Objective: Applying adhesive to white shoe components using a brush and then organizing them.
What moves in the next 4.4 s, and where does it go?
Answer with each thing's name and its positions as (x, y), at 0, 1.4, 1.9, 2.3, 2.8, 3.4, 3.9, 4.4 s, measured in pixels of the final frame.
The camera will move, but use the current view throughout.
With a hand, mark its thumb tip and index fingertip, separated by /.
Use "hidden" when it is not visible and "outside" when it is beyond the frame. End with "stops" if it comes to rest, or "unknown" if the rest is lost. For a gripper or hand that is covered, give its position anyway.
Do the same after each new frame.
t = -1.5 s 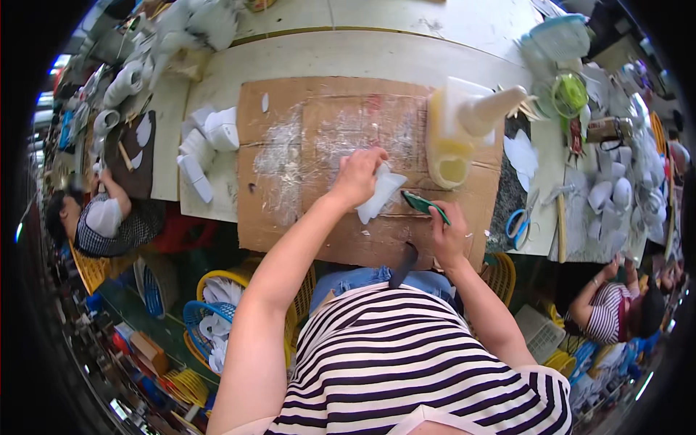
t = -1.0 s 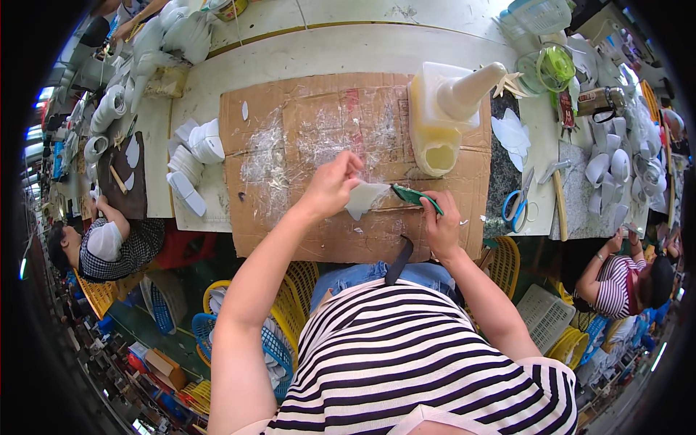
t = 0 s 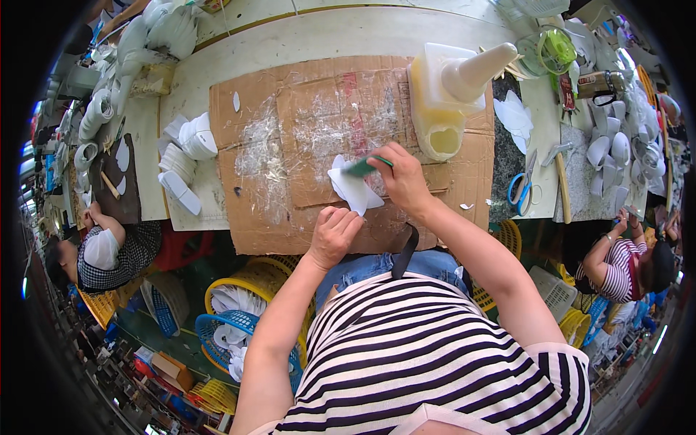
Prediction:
green glue brush: (364, 166) (427, 185) (469, 157) (358, 185) (410, 159) (410, 184) stops
white star-shaped shoe piece: (355, 187) (328, 183) (353, 192) (354, 193) (345, 186) (346, 183) (345, 182) (343, 177)
left hand: (357, 227)/(360, 221) (287, 195)/(278, 185) (355, 229)/(361, 225) (357, 229)/(362, 226) (332, 214)/(328, 212) (347, 210)/(349, 205) (350, 205)/(346, 196) (349, 204)/(349, 197)
right hand: (374, 165)/(373, 160) (441, 194)/(437, 179) (480, 158)/(477, 155) (367, 184)/(362, 177) (416, 175)/(406, 159) (378, 210)/(378, 209) (375, 198)/(377, 203) (369, 191)/(372, 196)

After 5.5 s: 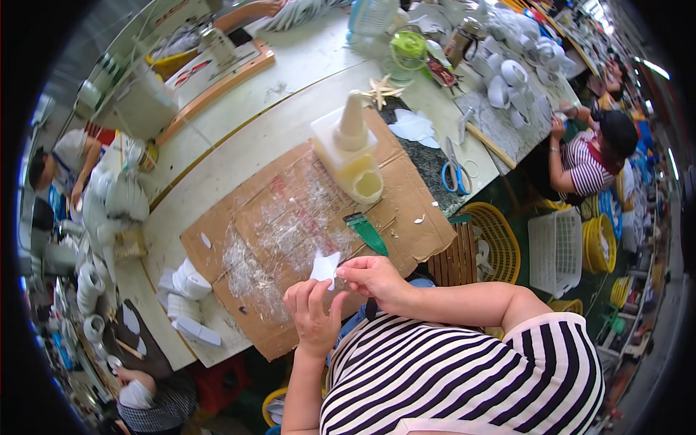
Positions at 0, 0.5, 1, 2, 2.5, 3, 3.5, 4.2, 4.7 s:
white star-shaped shoe piece: (325, 268) (454, 171) (476, 140) (456, 116) (424, 98) (414, 106) (415, 111) (401, 116) hidden
left hand: (340, 295)/(327, 282) (352, 275)/(338, 261) (369, 267)/(360, 254) (376, 265)/(370, 252) (376, 269)/(368, 256) (377, 267)/(370, 255) (377, 267)/(371, 254) (340, 280)/(326, 267) (226, 326)/(208, 331)
right hand: (338, 269)/(338, 272) (461, 183)/(456, 184) (482, 157)/(478, 157) (466, 130)/(462, 129) (440, 107)/(435, 107) (430, 107)/(427, 110) (434, 112)/(435, 113) (411, 230)/(401, 220) (369, 253)/(364, 250)

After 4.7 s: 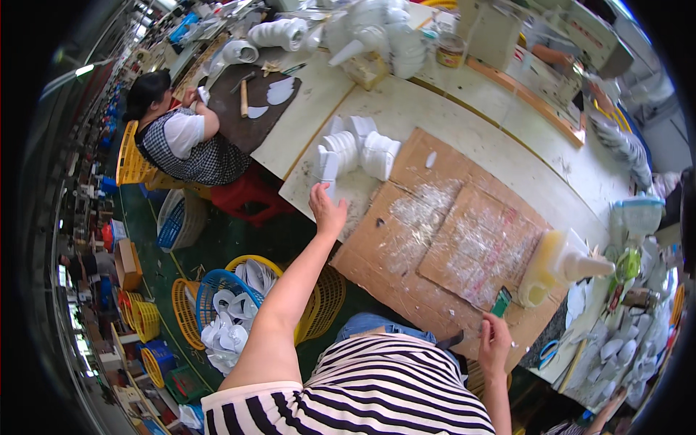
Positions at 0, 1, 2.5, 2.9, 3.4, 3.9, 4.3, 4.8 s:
left hand: (343, 203)/(330, 186) (356, 418)/(347, 418) (281, 434)/(278, 433) (241, 430)/(239, 428) (229, 425)/(229, 423) (232, 427)/(233, 426) (222, 420)/(225, 420) (228, 413)/(231, 413)
right hand: (485, 323)/(485, 317) (311, 366)/(308, 365) (207, 390)/(207, 389) (197, 393)/(197, 391) (246, 382)/(250, 381) (211, 362)/(214, 361) (190, 339)/(192, 338) (179, 366)/(179, 367)

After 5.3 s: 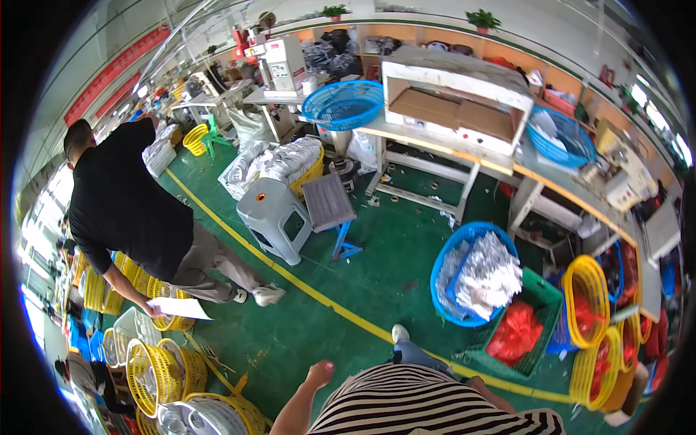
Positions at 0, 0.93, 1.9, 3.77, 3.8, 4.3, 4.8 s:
blue plastic basket with a few white strips: (344, 104) (344, 104) (261, 159) outside outside hidden hidden
left hand: (329, 370)/(329, 368) (292, 260)/(291, 261) (411, 316)/(411, 318) outside outside unknown
right hand: (465, 386)/(466, 386) (349, 158)/(348, 165) (301, 169)/(300, 170) outside outside outside outside

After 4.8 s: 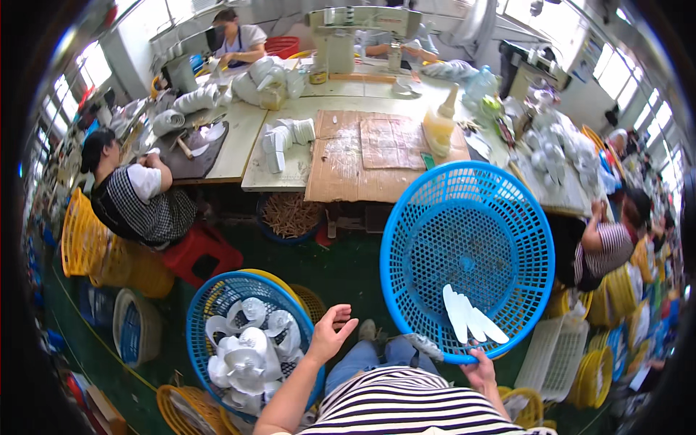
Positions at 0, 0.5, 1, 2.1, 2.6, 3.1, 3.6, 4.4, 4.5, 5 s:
blue plastic basket with a few white strips: (468, 262) (335, 183) (236, 213) (264, 188) (266, 181) (273, 174) (270, 174) (275, 147) stops
thick stack of white shoe pieces: (303, 130) (303, 130) (303, 130) (303, 130) (328, 90) (373, 127) (370, 137) (380, 165) (386, 169) (390, 168)
left hand: (354, 324)/(347, 309) (312, 290)/(287, 273) (222, 317)/(203, 311) (232, 256)/(223, 255) (235, 242)/(227, 238) (246, 236)/(240, 230) (241, 229)/(249, 237) (379, 156)/(378, 159) (385, 158)/(384, 161) (397, 162)/(394, 164)
right hand: (472, 352)/(473, 341) (410, 255)/(398, 249) (301, 194)/(292, 188) (307, 138)/(293, 138) (330, 98)/(334, 81) (369, 120)/(374, 121) (382, 124)/(367, 135) (386, 157)/(384, 151) (389, 161)/(387, 155) (404, 143)/(404, 148)

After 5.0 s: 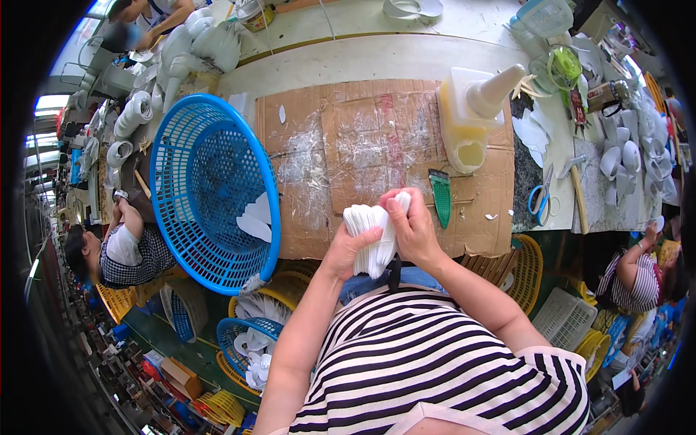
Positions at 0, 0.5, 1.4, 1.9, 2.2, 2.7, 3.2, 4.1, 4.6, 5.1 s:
green glue brush: (440, 197) (440, 197) (440, 197) (440, 197) (440, 197) (436, 188) (445, 187) (416, 192) (413, 199) (417, 215)
thick stack of white shoe pieces: (369, 237) (313, 147) (291, 107) stops
thin stack of white shoe pieces: (400, 207) (424, 201) (376, 206) (368, 194) (368, 188) (370, 189) (371, 185) (370, 184) (385, 188) (384, 192)
left hand: (379, 231)/(379, 215) (324, 138)/(313, 128) (386, 227)/(391, 221) (374, 206)/(374, 196) (364, 189)/(368, 188) (357, 204)/(336, 182) (386, 217)/(396, 202) (385, 216)/(391, 206) (389, 172)/(392, 165) (403, 166)/(408, 157)
right hand: (391, 200)/(395, 195) (427, 163)/(420, 176) (368, 200)/(378, 184) (374, 194)/(386, 186) (375, 185)/(391, 177) (430, 209)/(433, 187) (453, 215)/(443, 202) (422, 195)/(420, 186) (426, 216)/(418, 203) (422, 230)/(417, 215)

